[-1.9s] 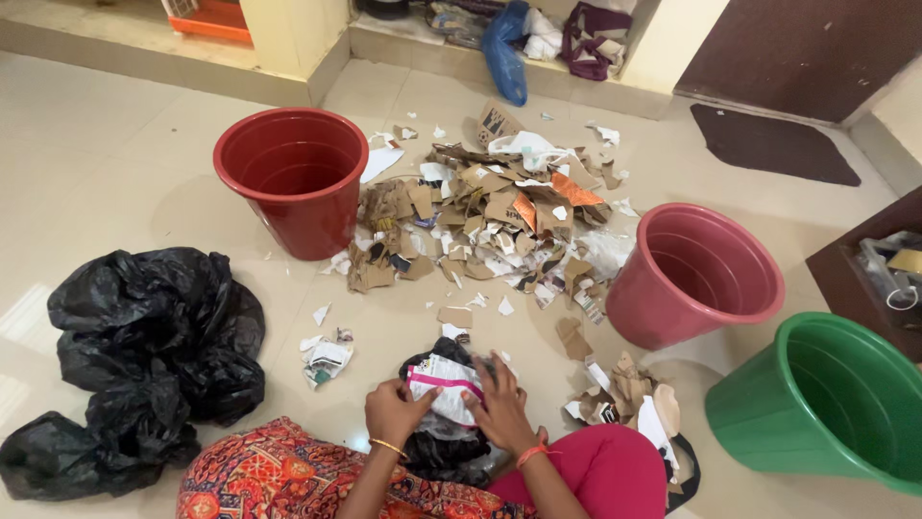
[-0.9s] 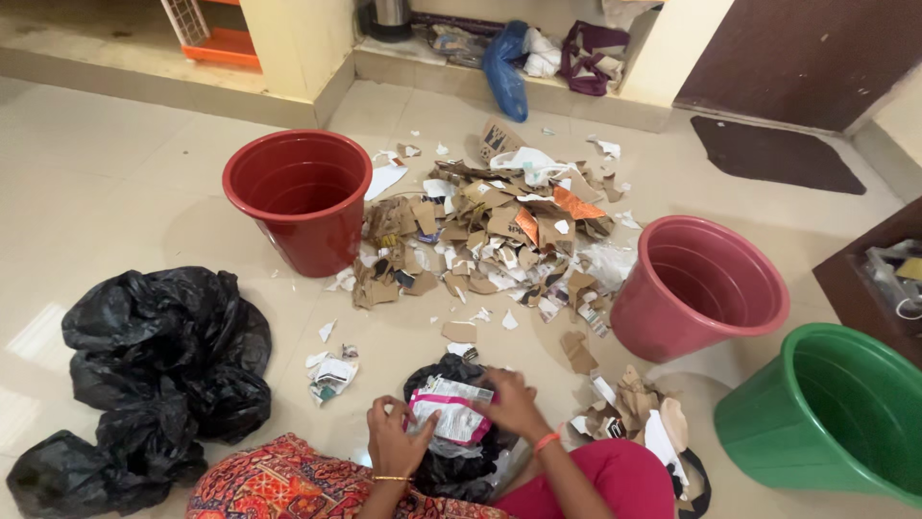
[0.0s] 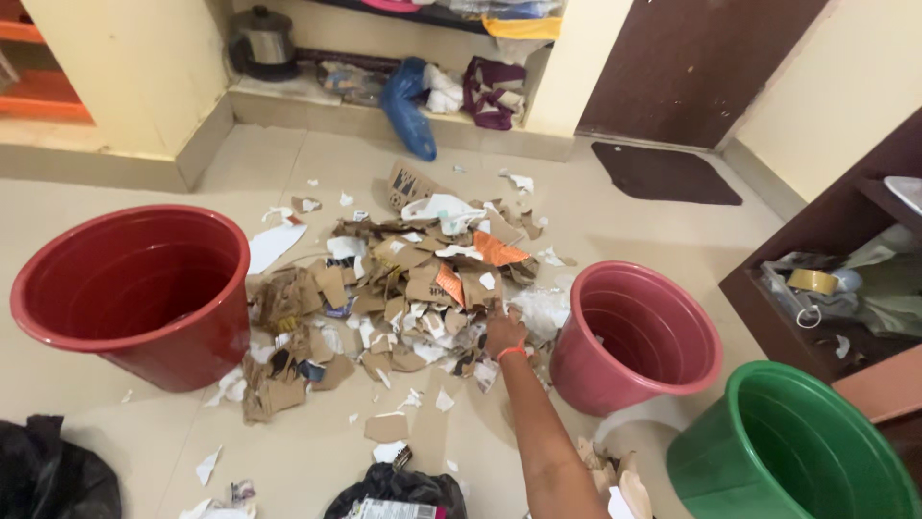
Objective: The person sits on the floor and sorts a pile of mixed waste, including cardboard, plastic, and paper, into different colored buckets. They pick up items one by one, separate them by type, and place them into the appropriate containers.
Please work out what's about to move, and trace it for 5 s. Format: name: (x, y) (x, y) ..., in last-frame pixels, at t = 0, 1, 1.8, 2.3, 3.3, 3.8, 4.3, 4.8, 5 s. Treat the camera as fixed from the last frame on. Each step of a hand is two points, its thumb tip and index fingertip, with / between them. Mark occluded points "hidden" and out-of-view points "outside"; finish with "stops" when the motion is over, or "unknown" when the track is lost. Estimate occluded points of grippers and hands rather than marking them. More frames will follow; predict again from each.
long torn brown cardboard strip: hidden (528, 270) (677, 458) outside hidden hidden hidden hidden hidden
white and orange carton scrap: hidden (455, 349) (455, 349) (455, 349) (455, 349) (455, 349) (477, 349) (663, 479) (670, 506)
left hand: (267, 492)/(251, 505) outside outside outside outside outside outside outside outside
right hand: (494, 332)/(491, 301) (532, 312)/(528, 284) outside outside (415, 389)/(452, 358) (435, 414)/(450, 378) (468, 393)/(491, 366) outside outside

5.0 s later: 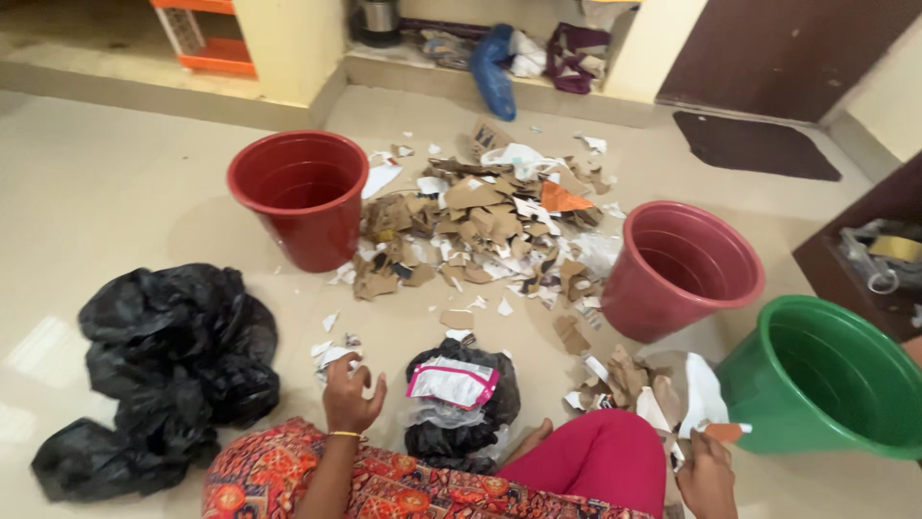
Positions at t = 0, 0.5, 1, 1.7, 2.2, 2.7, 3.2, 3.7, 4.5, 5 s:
white and orange carton scrap: (706, 404) (682, 397) (682, 397) (682, 397) hidden hidden hidden hidden hidden hidden
brown cardboard piece with black lettering: hidden hidden (502, 228) (517, 209) (672, 376) (666, 388) stops
small cardboard piece with black and white reverse: (457, 319) (457, 319) (457, 319) (457, 319) (457, 319) (457, 319) (457, 319) (447, 313) (460, 308) (599, 333)
left hand: (381, 375)/(366, 384) (390, 378)/(369, 382) (383, 367)/(366, 366) (394, 367)/(375, 363) (393, 381)/(373, 383) (392, 390)/(371, 396) (384, 374)/(364, 377) (386, 376)/(367, 382) (385, 377)/(366, 381) (392, 373)/(373, 377)
right hand: (687, 451)/(689, 417) (635, 376)/(636, 361) (478, 266)/(485, 246) (530, 237)/(528, 225) (688, 397)/(703, 396) (715, 424)/(723, 432) (471, 307)/(476, 304) (455, 314)/(452, 315) (464, 301)/(456, 279) (610, 336)/(613, 318)

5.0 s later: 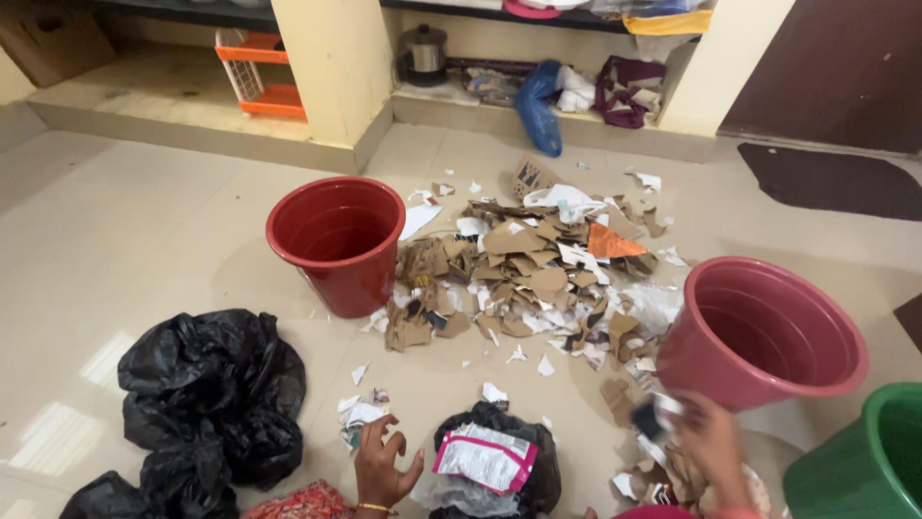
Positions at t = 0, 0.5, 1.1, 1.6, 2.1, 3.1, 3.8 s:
small cardboard piece with black and white reverse: (655, 417) (722, 507) (722, 507) (722, 507) (722, 507) (722, 507) hidden
small torn cardboard scrap: hidden (434, 320) (434, 320) (442, 320) (438, 293) (597, 443) (718, 488)
left hand: (420, 451)/(400, 454) (420, 457)/(399, 463) (422, 383)/(423, 360) (454, 352)/(450, 330) (446, 294)/(441, 287) (578, 438)/(584, 406) (447, 358)/(441, 348)
right hand: (668, 418)/(672, 397) (756, 482)/(761, 467) (574, 459)/(571, 450) (579, 448)/(577, 442) (576, 452)/(574, 446) (618, 444)/(613, 433) (700, 484)/(731, 494)

